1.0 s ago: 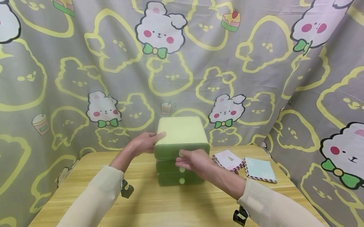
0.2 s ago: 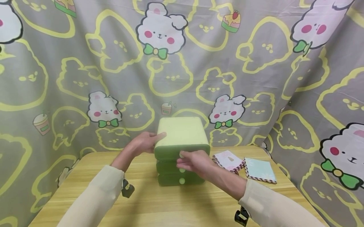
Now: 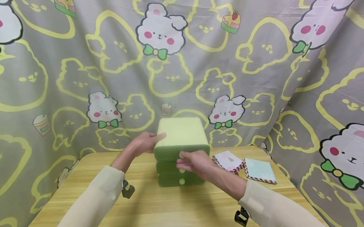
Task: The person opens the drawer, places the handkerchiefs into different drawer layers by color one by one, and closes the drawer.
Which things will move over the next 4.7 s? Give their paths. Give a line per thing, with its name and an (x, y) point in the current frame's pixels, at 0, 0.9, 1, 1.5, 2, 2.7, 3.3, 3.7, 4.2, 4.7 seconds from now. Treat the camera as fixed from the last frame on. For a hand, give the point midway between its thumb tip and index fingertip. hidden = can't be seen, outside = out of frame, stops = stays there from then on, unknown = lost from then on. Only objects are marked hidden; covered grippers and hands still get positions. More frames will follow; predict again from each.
green drawer with round knob: (172, 168) (172, 168) (172, 168) (172, 168) (181, 167) (181, 169) (183, 173) (183, 176) (183, 181) (184, 186)
right hand: (180, 156) (180, 157) (179, 158) (184, 172) (181, 173) (180, 174) (181, 180) (182, 186) (183, 196) (184, 207)

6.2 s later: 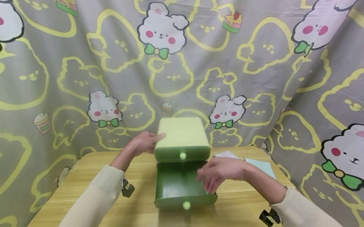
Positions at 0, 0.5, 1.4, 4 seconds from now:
right hand: (199, 179) (218, 146) (254, 142) unknown

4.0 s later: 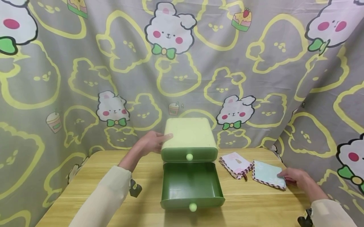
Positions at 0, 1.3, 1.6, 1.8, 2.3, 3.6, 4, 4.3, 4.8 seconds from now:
light blue folded handkerchief: hidden hidden hidden hidden (264, 166) (244, 160) (235, 165) (229, 171) (216, 173)

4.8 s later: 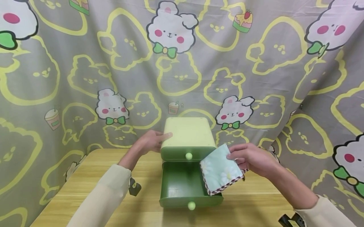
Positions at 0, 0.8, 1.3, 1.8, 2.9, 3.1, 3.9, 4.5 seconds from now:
light blue folded handkerchief: (221, 170) (205, 174) (199, 178) (189, 180) (187, 182) stops
right hand: (233, 159) (212, 166) (205, 171) (198, 173) (199, 176) (200, 175) (203, 173) (199, 173)

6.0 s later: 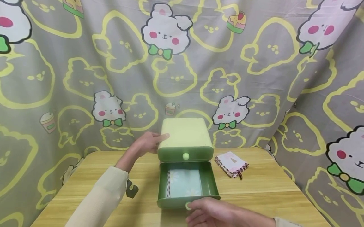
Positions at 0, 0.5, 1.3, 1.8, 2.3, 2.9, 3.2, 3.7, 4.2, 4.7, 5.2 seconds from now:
green drawer with round knob: (188, 199) (187, 193) (186, 174) (185, 169) stops
green drawer with round knob: hidden hidden hidden (178, 181) (178, 181) (178, 181) (178, 181) (184, 179) (183, 178) (184, 179) (186, 184)
right hand: (189, 215) (185, 205) (185, 182) (184, 175) (184, 173) (186, 180) (188, 186) (186, 184) (183, 185) (183, 185) (184, 191)

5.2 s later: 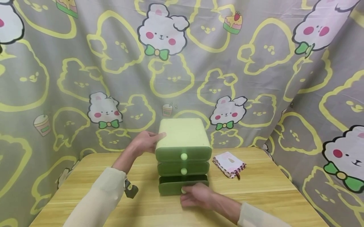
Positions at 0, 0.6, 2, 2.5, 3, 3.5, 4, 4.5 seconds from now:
green drawer with round knob: (184, 186) (184, 190) (185, 202) stops
right hand: (182, 193) (183, 201) outside outside unknown

